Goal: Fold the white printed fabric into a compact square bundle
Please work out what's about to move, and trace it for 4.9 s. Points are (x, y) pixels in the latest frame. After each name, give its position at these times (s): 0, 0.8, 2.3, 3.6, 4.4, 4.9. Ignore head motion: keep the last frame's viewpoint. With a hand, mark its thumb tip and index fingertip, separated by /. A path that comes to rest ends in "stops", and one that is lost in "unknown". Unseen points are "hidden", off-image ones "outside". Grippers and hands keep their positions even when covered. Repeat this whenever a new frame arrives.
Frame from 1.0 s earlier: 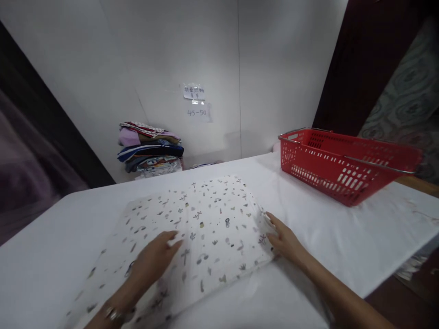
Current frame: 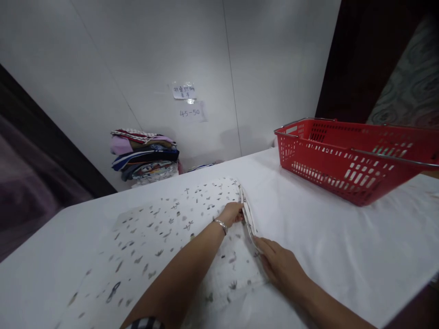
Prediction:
white printed fabric: (171, 239) (176, 246) (179, 242) (180, 238) (181, 237) (183, 236)
left hand: (244, 205)/(243, 209) (245, 207)/(245, 210) (248, 206)/(249, 208) (244, 194)/(237, 196) (236, 196)/(236, 196) (235, 193)/(236, 196)
right hand: (267, 259)/(252, 239) (256, 209)/(252, 210) (251, 206)/(250, 208) (247, 214)/(245, 212) (238, 189)/(238, 192) (240, 186)/(238, 188)

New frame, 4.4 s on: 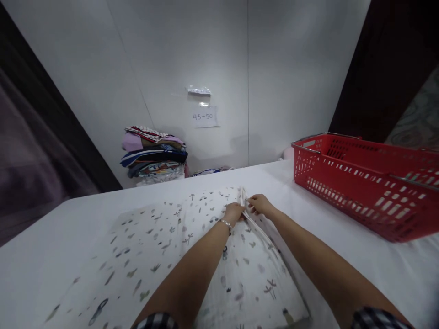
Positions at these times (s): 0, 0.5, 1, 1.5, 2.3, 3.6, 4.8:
white printed fabric: (182, 250) (184, 248) (185, 247) (186, 248) (189, 247) (190, 249) (189, 258)
left hand: (245, 209)/(245, 209) (245, 206)/(246, 209) (246, 207)/(246, 206) (250, 208)/(249, 207) (204, 209)/(198, 201) (192, 216)/(188, 209) (188, 231)/(183, 219)
right hand: (248, 202)/(249, 206) (250, 198)/(247, 200) (249, 197)/(247, 198) (246, 197)/(244, 199) (247, 199)/(246, 197) (254, 205)/(252, 197) (254, 212)/(254, 202)

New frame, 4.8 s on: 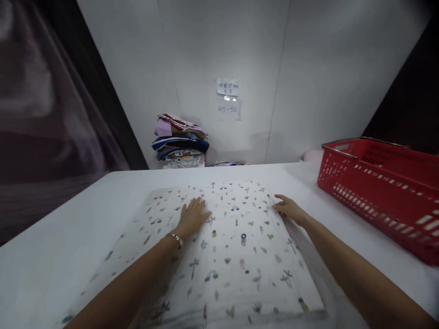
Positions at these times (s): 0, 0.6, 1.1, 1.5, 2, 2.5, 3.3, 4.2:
white printed fabric: (208, 236) (200, 238) (199, 234) (198, 232) (201, 234) (200, 235) (202, 237) (202, 238)
left hand: (210, 212)/(205, 201) (279, 230)/(274, 230) (275, 230)/(275, 234) (281, 234)/(280, 238) (296, 244)/(286, 246) (293, 259)/(288, 250) (283, 253)/(282, 250) (279, 250)/(278, 248)
right hand: (273, 206)/(273, 197) (293, 245)/(287, 225) (291, 249)/(285, 242) (299, 255)/(302, 259) (299, 267)/(294, 268) (304, 263)/(306, 264) (302, 259)/(300, 262) (307, 258)/(300, 250)

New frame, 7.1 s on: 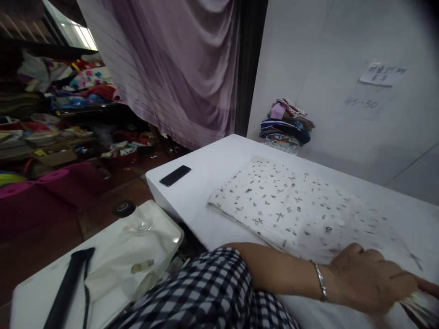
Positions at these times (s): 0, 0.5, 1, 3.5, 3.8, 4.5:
white printed fabric: hidden hidden (290, 206) (371, 54) (317, 192) (307, 218)

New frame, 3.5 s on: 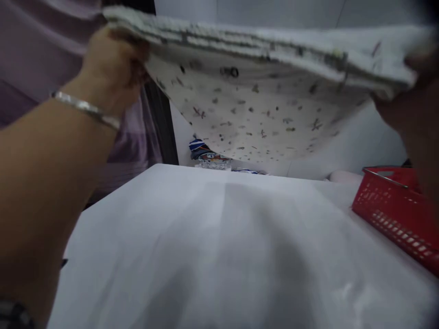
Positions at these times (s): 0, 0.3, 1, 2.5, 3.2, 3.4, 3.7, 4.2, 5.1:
white printed fabric: (254, 96) (260, 223) (262, 257) (262, 260) (250, 253) (248, 252) (248, 253) (247, 252) (249, 259)
left hand: (141, 54)/(147, 36) (187, 236)/(192, 231) (187, 276)/(195, 270) (185, 289)/(186, 290) (181, 289)/(182, 294) (180, 290)/(181, 296) (180, 290)/(182, 297) (176, 297)/(181, 300) (177, 287)/(180, 297)

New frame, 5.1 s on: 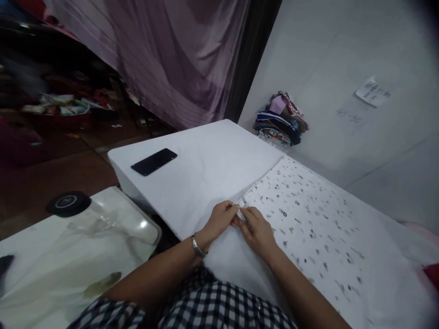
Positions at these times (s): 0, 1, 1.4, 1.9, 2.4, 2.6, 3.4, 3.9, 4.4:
white printed fabric: (307, 222) (312, 218) (312, 216) (313, 214) (310, 213) (310, 215) (310, 224) (311, 230) (308, 227)
left hand: (240, 205)/(239, 212) (243, 199)/(242, 201) (245, 200)/(245, 202) (245, 201)/(245, 207) (244, 202)/(243, 205) (242, 196)/(240, 199) (236, 208)/(230, 216) (239, 206)/(233, 213) (240, 207)/(234, 213)
right hand: (243, 223)/(238, 210) outside outside outside outside outside outside (291, 279)/(286, 271) (293, 280)/(285, 276)

